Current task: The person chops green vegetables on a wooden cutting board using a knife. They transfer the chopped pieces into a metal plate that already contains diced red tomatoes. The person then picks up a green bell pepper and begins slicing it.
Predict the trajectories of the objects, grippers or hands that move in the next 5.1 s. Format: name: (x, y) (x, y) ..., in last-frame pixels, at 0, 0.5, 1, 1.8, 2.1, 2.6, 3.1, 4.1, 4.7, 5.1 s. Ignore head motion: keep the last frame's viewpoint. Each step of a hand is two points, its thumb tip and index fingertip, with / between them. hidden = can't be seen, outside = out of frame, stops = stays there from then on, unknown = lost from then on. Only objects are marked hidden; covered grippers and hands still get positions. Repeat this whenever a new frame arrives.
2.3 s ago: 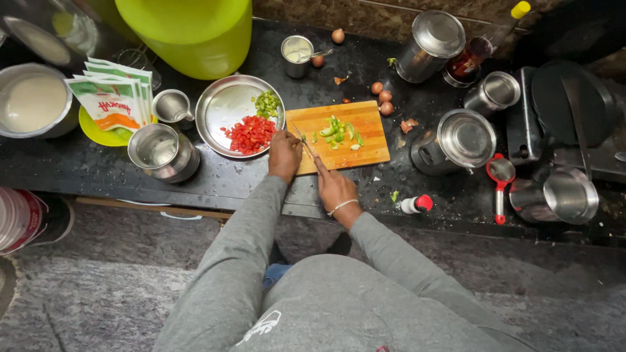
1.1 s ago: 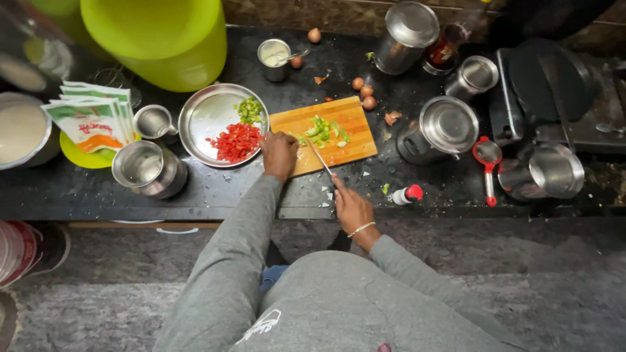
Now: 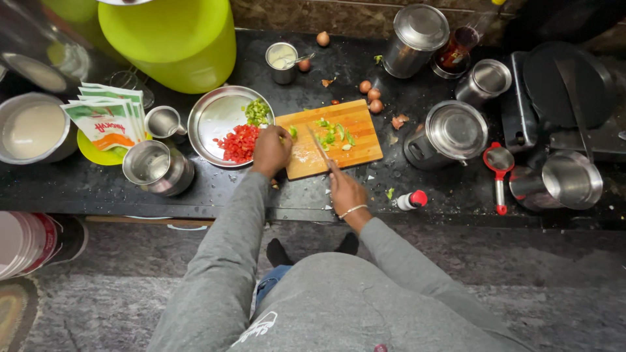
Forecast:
kitchen knife with dark handle: (325, 157) (345, 152) (362, 151) (327, 152) (327, 150) (328, 158) (319, 158) (320, 158) (320, 166) (315, 160)
green bell pepper chunk: (291, 132) (303, 139) (303, 139) (302, 140) (299, 133) (299, 142) stops
left hand: (288, 137)/(285, 136) (310, 102)/(295, 103) (318, 102)/(311, 107) (306, 146)/(300, 137) (303, 134)/(297, 129) (298, 146)/(294, 138) (303, 149)/(297, 144) (298, 151)/(296, 148) stops
right hand: (333, 177)/(331, 161) (352, 178)/(357, 160) (367, 176)/(372, 160) (333, 169)/(334, 154) (333, 166)/(334, 148) (336, 179)/(336, 161) (327, 178)/(325, 160) (330, 181)/(326, 163) (335, 191)/(328, 171) (323, 180)/(319, 162)

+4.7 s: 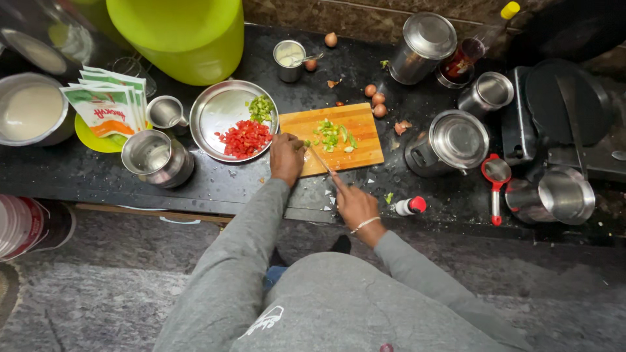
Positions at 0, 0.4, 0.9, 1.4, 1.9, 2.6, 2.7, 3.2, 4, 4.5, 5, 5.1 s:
kitchen knife with dark handle: (327, 167) (323, 161) (329, 172) (315, 159) (332, 169) (319, 172) (327, 175) (317, 160) (316, 159) (322, 171) (365, 163) (370, 162)
left hand: (304, 150)/(302, 147) (303, 149)/(301, 147) (303, 150)/(297, 142) (299, 149)/(298, 148) (300, 153)/(293, 143) (298, 148)/(295, 144) (298, 147)/(296, 142) (301, 147)/(298, 144) (297, 145)/(292, 140) (295, 142)/(293, 140) (338, 124)/(339, 122) (350, 123)/(351, 116)
right hand: (340, 194)/(334, 173) (329, 182)/(326, 164) (338, 196)/(334, 177) (321, 180)/(318, 162) (337, 191)/(335, 171) (329, 196)/(324, 175) (337, 200)/(333, 180) (323, 181)/(321, 164) (321, 181)/(318, 162) (330, 192)/(326, 172) (369, 191)/(372, 173) (374, 192)/(377, 174)

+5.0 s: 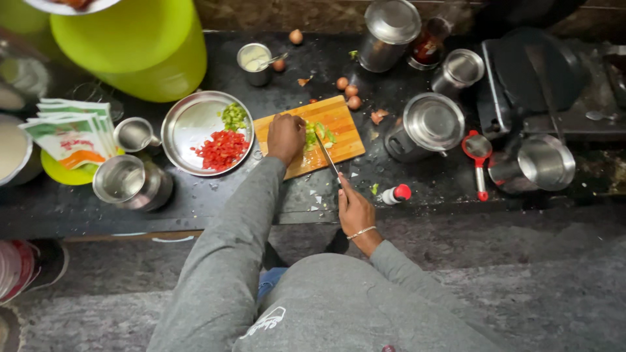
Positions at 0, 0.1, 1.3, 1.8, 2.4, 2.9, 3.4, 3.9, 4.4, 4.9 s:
kitchen knife with dark handle: (332, 163) (338, 161) (302, 159) (293, 163) (294, 170) (285, 163) (283, 162) (287, 165) (295, 168) (292, 174)
left hand: (302, 128)/(303, 125) (313, 125)/(314, 118) (265, 149)/(264, 148) (268, 148)/(265, 148) (268, 148)/(265, 148) (267, 150)/(266, 147) (267, 154)/(264, 153) stops
right hand: (340, 191)/(340, 172) (347, 190)/(347, 172) (311, 179)/(309, 162) (302, 184)/(297, 166) (304, 190)/(298, 171) (296, 183)/(288, 165) (294, 181)/(287, 165) (297, 184)/(291, 168) (308, 189)/(301, 172) (304, 193)/(297, 174)

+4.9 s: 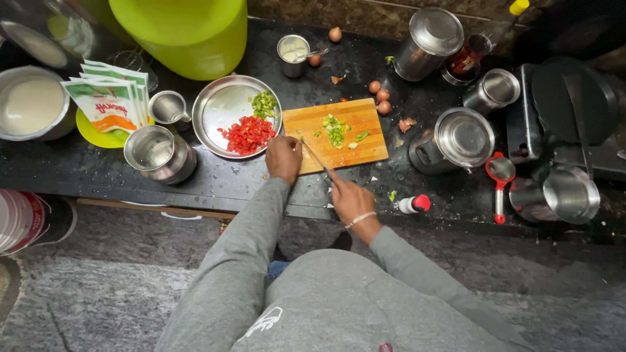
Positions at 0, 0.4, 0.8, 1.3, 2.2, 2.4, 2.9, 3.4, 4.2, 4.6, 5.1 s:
kitchen knife with dark handle: (325, 167) (332, 157) (337, 157) (350, 165) (322, 151) (323, 153) (319, 150) (332, 158) (318, 152) (323, 156) (328, 164)
green bell pepper strip: (362, 136) (362, 136) (362, 136) (343, 135) (306, 133) (306, 135) (302, 136) stops
left hand: (300, 143)/(296, 144) (304, 133)/(304, 129) (337, 114)/(336, 110) (362, 128)/(361, 127) (302, 135)/(301, 135) (303, 136)/(302, 136) (302, 138)/(301, 136) (302, 140)/(297, 137) stops
right hand: (333, 188)/(330, 169) (337, 177)/(338, 160) (345, 176)/(344, 160) (353, 183)/(351, 166) (327, 171)/(325, 151) (330, 179)/(327, 157) (326, 173)/(323, 154) (341, 181)/(338, 162) (327, 172)/(323, 155) (330, 176)/(326, 160) (336, 186)/(333, 168)

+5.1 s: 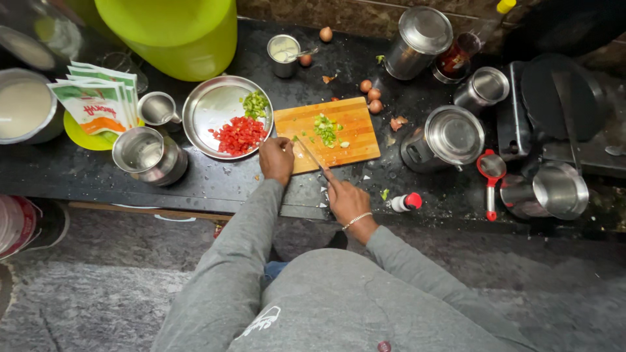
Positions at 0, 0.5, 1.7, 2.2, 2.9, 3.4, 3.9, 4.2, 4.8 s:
kitchen knife with dark handle: (320, 165) (311, 157) (331, 146) (366, 145) (321, 147) (311, 152) (307, 151) (318, 162) (309, 152)
small pale pepper piece: (344, 145) (344, 145) (344, 145) (323, 140) (294, 134) stops
left hand: (291, 142)/(287, 142) (292, 143)/(290, 144) (305, 124)/(301, 120) (343, 147)/(342, 143) (294, 139)/(291, 131) stops
right hand: (329, 188)/(325, 169) (318, 178)/(314, 160) (338, 163)/(338, 147) (371, 169)/(374, 153) (327, 170)/(326, 152) (319, 173)/(315, 155) (315, 172)/(312, 154) (327, 184)/(323, 165) (316, 174)/(314, 158)

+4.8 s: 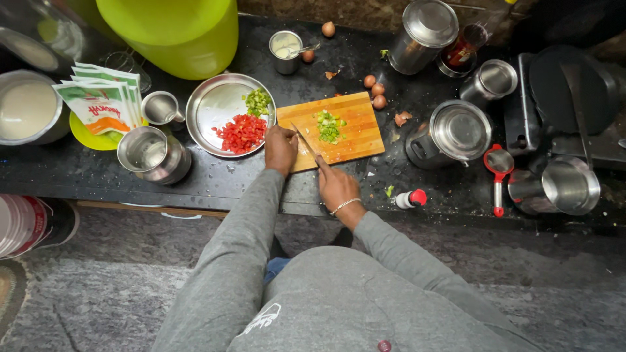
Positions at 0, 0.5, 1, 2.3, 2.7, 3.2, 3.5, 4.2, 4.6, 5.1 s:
kitchen knife with dark handle: (313, 152) (313, 156) (315, 156) (329, 149) (334, 150) (363, 145) (369, 147) (369, 119) stops
pile of chopped green pepper: (329, 126) (329, 126) (329, 126) (329, 126) (329, 126) (329, 126) (329, 126) (329, 126) (321, 121) (313, 115)
left hand: (295, 137)/(293, 135) (296, 135)/(292, 135) (296, 135)/(292, 135) (281, 143)/(280, 139) (310, 141)/(320, 133) (317, 125)/(316, 115) (324, 124)/(325, 103) (299, 149)/(298, 123) (286, 153)/(286, 120) (283, 152)/(289, 124)
right hand: (320, 173)/(318, 157) (318, 177)/(316, 160) (323, 177)/(320, 159) (336, 170)/(334, 154) (340, 169)/(339, 153) (368, 162)/(373, 149) (372, 162)/(376, 149) (340, 138)/(349, 122) (307, 128)/(306, 116) (306, 122)/(312, 121)

